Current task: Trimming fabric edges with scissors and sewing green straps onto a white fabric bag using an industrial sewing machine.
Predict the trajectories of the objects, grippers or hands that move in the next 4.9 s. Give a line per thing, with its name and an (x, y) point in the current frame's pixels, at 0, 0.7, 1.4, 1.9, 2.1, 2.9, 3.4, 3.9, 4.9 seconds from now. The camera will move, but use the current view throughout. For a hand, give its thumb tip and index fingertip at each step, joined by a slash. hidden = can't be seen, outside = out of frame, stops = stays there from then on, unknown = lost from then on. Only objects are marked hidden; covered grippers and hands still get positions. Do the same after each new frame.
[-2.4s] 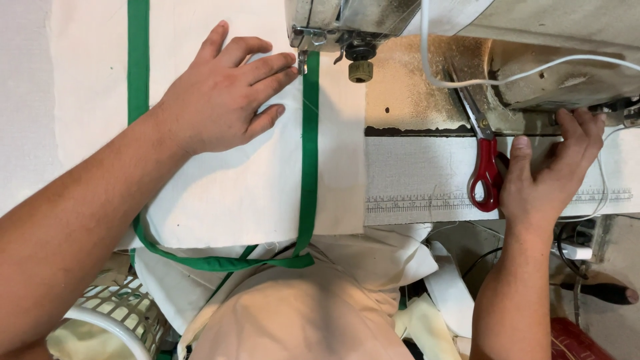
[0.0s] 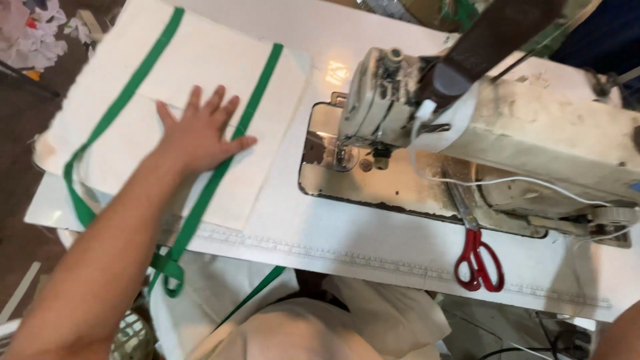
white bag panel with green straps: (180, 125) (169, 125) (179, 158) (172, 151) (177, 155) (180, 156) stops
white bag panel with green straps: (220, 295) (220, 295) (220, 295) (220, 295) (220, 295) (215, 293) (222, 300) (242, 310) (202, 325)
left hand: (257, 137)/(236, 99) (223, 124)/(211, 90) (250, 184)/(248, 141) (287, 218)/(281, 162) (287, 220)/(279, 162) (248, 308)/(234, 264) (204, 271)/(190, 258) (221, 318)/(216, 270) (286, 210)/(286, 161)
right hand: (613, 309)/(598, 282) (251, 115)/(279, 135) (325, 209)/(326, 186) (455, 231)/(464, 211) (461, 249)/(477, 236) (465, 245)/(475, 236) (463, 246)/(474, 236) (462, 245)/(473, 236) (465, 267)/(482, 248)

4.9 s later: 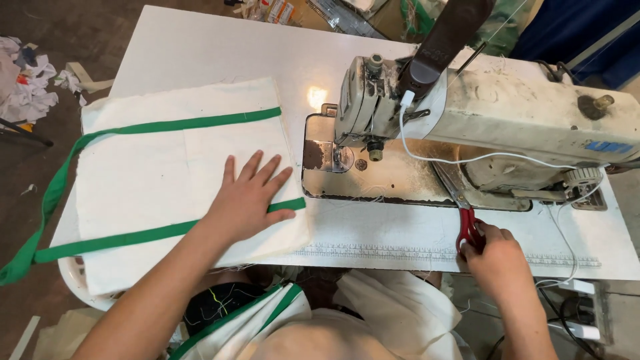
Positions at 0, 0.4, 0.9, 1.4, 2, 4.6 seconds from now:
white bag panel with green straps: (190, 180) (175, 196) (169, 199) (176, 196) (168, 171) (100, 184)
red-handled scissors: (466, 212) (456, 238) (361, 303) (328, 268) (454, 205) (460, 190)
left hand: (295, 212)/(290, 168) (290, 213)/(279, 170) (284, 212)/(268, 174) (278, 209)/(263, 172) (261, 203)/(256, 164) outside
right hand: (467, 244)/(479, 226) (475, 265)/(462, 261) (381, 317)/(373, 347) (329, 277)/(335, 307) (433, 223)/(456, 237) (189, 165)/(195, 153)

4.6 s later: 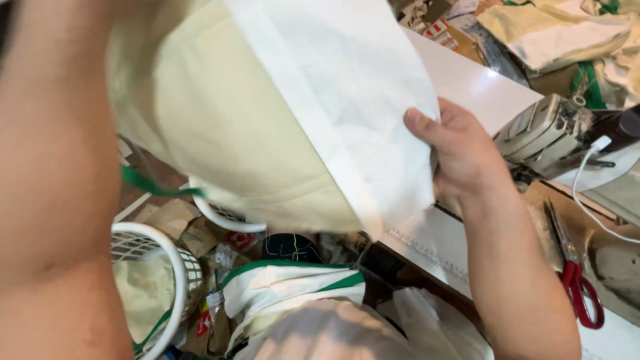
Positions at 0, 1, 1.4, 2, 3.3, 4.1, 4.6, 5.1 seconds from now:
white bag panel with green straps: (280, 110) (337, 161) (333, 163) (353, 159) (342, 157) (342, 160) (282, 148) (152, 348)
white bag panel with green straps: (290, 285) (290, 285) (290, 285) (290, 285) (290, 285) (290, 285) (290, 285) (274, 228)
left hand: (281, 45)/outside (351, 101)/(333, 75) (404, 118)/(410, 122) (384, 26)/(379, 24) (293, 69)/(287, 57) (374, 140)/(356, 105) (246, 180)/(270, 162) (212, 187)/(229, 185)
right hand: (401, 109)/(397, 106) (401, 219)/(410, 189) (402, 218)/(410, 189) (403, 216)/(410, 190) (401, 216)/(410, 188) (402, 216)/(410, 189) (397, 291)/(387, 273) (303, 193)/(308, 202)

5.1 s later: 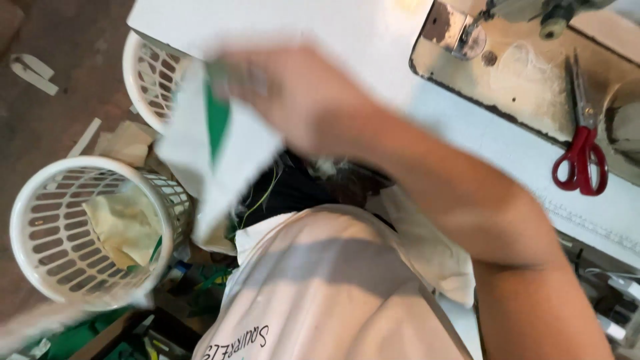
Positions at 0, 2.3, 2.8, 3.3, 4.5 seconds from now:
white bag panel with green straps: (220, 140) outside outside outside outside
right hand: (225, 82)/(241, 95) outside outside (348, 20)/outside (484, 271)/(492, 275)

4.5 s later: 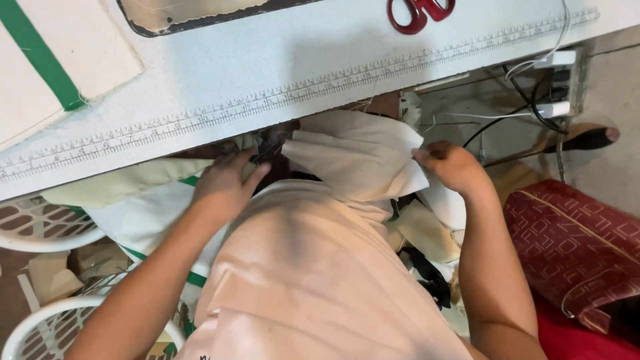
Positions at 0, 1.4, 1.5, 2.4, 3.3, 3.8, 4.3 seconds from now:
plain white fabric strip: (355, 155) (136, 105) (116, 105) (118, 131) (139, 125) (110, 135) (95, 93)
left hand: (266, 163)/(253, 152) (125, 91)/(57, 15) (170, 95)/(109, 16) (193, 179)/(122, 139) (229, 148)/(213, 118) (196, 151)/(199, 122) (192, 150)/(207, 116)
right hand: (415, 156)/(429, 150) (306, 138)/(331, 85) (269, 101)/(263, 50) (314, 131)/(294, 113) (196, 25)/(177, 7) outside outside

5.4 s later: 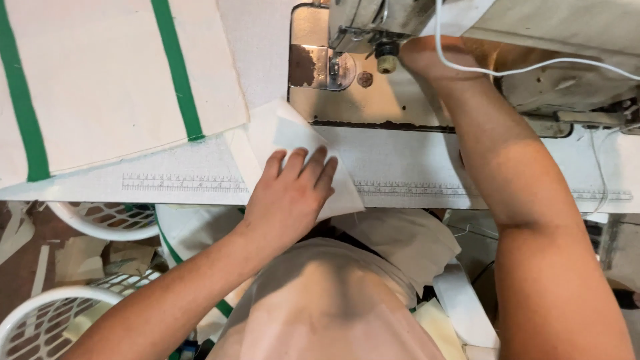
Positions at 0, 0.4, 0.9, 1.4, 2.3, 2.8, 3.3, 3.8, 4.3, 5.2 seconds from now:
white bag panel with green straps: (100, 80) (100, 80) (100, 80) (109, 196) outside (261, 181) (257, 177) (274, 187) stops
plain white fabric strip: (292, 165) (293, 180) (312, 165) (283, 139) (407, 185) (407, 185) (407, 185) (407, 185) hidden hidden
left hand: (330, 189)/(333, 160) (339, 197)/(326, 150) (315, 132)/(289, 91) (125, 113)/(83, 116) unknown
right hand: (412, 56)/(418, 66) (376, 63)/(407, 65) (386, 137)/(393, 106) (325, 178)/(342, 135) (336, 309)/(313, 306) (407, 193)/(395, 169) (376, 248)/(359, 242) (357, 254)/(358, 256) (360, 263)/(356, 260) (376, 198)/(400, 164)

